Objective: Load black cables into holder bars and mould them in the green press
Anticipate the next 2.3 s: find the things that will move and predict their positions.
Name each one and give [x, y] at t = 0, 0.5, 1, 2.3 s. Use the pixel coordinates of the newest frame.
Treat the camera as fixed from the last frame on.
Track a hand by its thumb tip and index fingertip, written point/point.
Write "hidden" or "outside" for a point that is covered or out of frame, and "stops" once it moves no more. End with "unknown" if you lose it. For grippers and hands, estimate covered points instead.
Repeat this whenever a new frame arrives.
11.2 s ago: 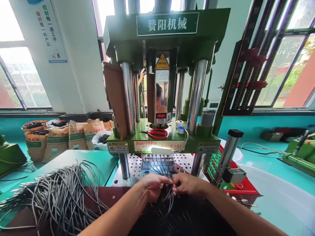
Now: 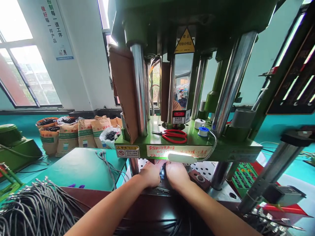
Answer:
bunch of black cables with metal connectors: [180, 208] [184, 206] [185, 199] [181, 202]
right hand: [168, 168]/[168, 166] [174, 165]/[173, 165] [182, 163]/[180, 164] [173, 170]/[173, 162]

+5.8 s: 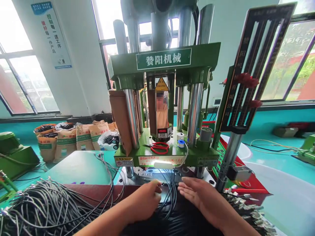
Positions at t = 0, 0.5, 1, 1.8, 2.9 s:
bunch of black cables with metal connectors: [170, 193] [170, 196] [161, 193] [144, 189] [144, 189]
right hand: [183, 179]/[180, 180] [170, 184]/[167, 186] [171, 196]/[164, 190] [186, 199]/[177, 198] outside/[182, 230]

